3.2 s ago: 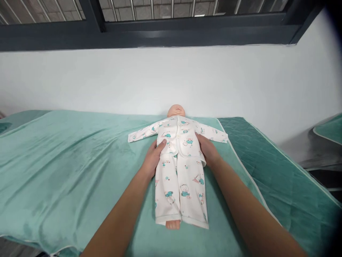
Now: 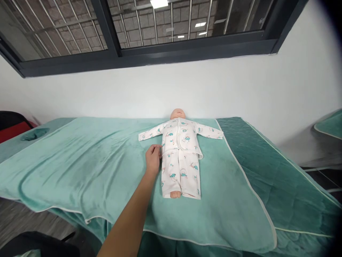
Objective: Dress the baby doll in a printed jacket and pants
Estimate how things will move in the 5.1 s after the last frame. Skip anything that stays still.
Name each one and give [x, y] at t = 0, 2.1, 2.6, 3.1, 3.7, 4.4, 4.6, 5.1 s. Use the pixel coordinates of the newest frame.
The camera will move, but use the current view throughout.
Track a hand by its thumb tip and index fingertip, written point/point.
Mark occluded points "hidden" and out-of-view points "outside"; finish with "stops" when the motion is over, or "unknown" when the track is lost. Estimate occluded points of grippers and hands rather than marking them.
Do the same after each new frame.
bundle of cream baby clothes: hidden hidden hidden [181, 160] [232, 170] [234, 156] stops

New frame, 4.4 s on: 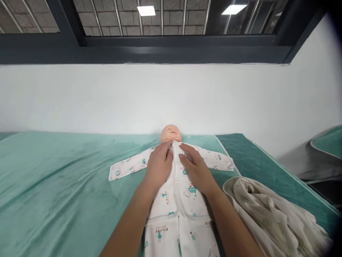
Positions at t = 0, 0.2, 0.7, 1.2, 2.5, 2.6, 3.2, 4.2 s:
left hand: [171, 150]/[175, 142] [171, 149]/[174, 143] [170, 149]/[174, 142] [170, 151]/[177, 143] [176, 162]/[177, 159] [176, 162]/[177, 160] [175, 162]/[175, 162] [172, 161]/[174, 163]
right hand: [182, 155]/[180, 146] [180, 155]/[177, 145] [178, 155]/[175, 146] [178, 156]/[175, 148] [182, 162]/[178, 162] [182, 163]/[177, 161] [184, 166]/[179, 161] [185, 166]/[179, 160]

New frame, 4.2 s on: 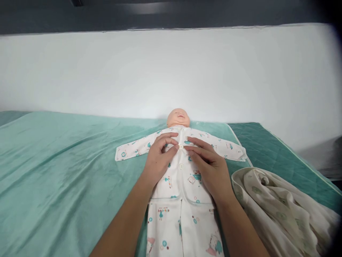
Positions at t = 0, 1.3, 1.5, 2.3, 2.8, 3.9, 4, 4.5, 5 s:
left hand: [177, 146]/[179, 148] [181, 149]/[181, 149] [180, 148]/[183, 147] [183, 167]/[183, 169] [179, 165]/[181, 168] [149, 133]/[147, 133] [155, 135]/[153, 134] [151, 137]/[151, 139] [157, 140]/[159, 135]
right hand: [191, 151]/[185, 145] [189, 154]/[182, 146] [188, 155]/[180, 146] [187, 158]/[186, 167] [186, 162]/[184, 169] [220, 144]/[220, 143] [209, 145]/[211, 142] [211, 147]/[212, 144] [206, 148]/[209, 139]

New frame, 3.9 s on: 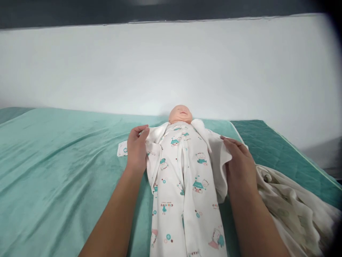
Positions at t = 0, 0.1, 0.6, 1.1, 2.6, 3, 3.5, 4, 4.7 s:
left hand: [151, 129]/[149, 128] [157, 131]/[155, 130] [153, 133]/[153, 136] [159, 137]/[161, 131] [148, 140]/[157, 130] [153, 137]/[163, 129] [153, 137]/[162, 129] [149, 138]/[158, 130] [147, 136]/[151, 130]
right hand: [222, 140]/[223, 140] [212, 141]/[213, 139] [213, 143]/[214, 141] [209, 144]/[211, 135] [221, 157]/[212, 141] [208, 140]/[207, 131] [210, 130]/[208, 130] [200, 139]/[190, 128] [197, 134]/[188, 124]

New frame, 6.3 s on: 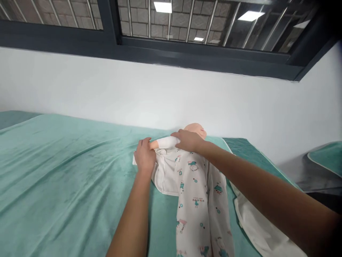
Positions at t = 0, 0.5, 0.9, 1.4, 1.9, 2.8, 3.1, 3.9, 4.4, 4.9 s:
baby doll: [198, 170] [195, 165] [195, 165] [195, 165] [191, 164] [180, 164] [178, 163] [172, 162] [167, 163] [174, 166]
white printed baby jacket: [167, 170] [188, 166] [188, 166] [184, 163] [207, 165] [205, 170] [207, 169] [207, 170] [204, 170] [187, 163]
left hand: [150, 149]/[151, 139] [168, 149]/[168, 140] [167, 146]/[166, 139] [165, 149]/[166, 140] [214, 151]/[212, 150] [208, 154]/[208, 151] [208, 153]/[210, 149] [210, 147]/[211, 145] [211, 147]/[208, 144] [211, 151]/[210, 151]
right hand: [177, 144]/[171, 138] [209, 144]/[205, 139] [215, 150]/[210, 143] [214, 148]/[215, 147] [224, 150]/[225, 147] [214, 151]/[215, 144] [220, 152]/[217, 144] [228, 152]/[225, 144] [230, 150]/[229, 144] [222, 143]/[217, 137]

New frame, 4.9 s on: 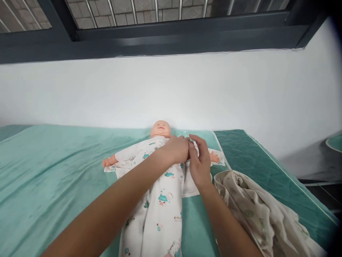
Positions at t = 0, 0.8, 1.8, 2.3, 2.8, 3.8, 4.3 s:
baby doll: [158, 169] [166, 165] [166, 165] [166, 165] [167, 159] [166, 165] [168, 156]
white printed baby pants: [154, 207] [145, 202] outside outside [155, 241] outside [155, 242]
left hand: [187, 154]/[187, 154] [155, 152]/[151, 163] [132, 186]/[136, 187] [138, 203]/[135, 202] [144, 184]/[142, 185] [138, 210]/[140, 209] [145, 190]/[144, 193]
right hand: [193, 146]/[190, 138] [161, 166]/[164, 152] [180, 182]/[191, 196] [170, 211]/[177, 196] [172, 186]/[182, 186] [171, 212]/[187, 221] [170, 207]/[179, 199]

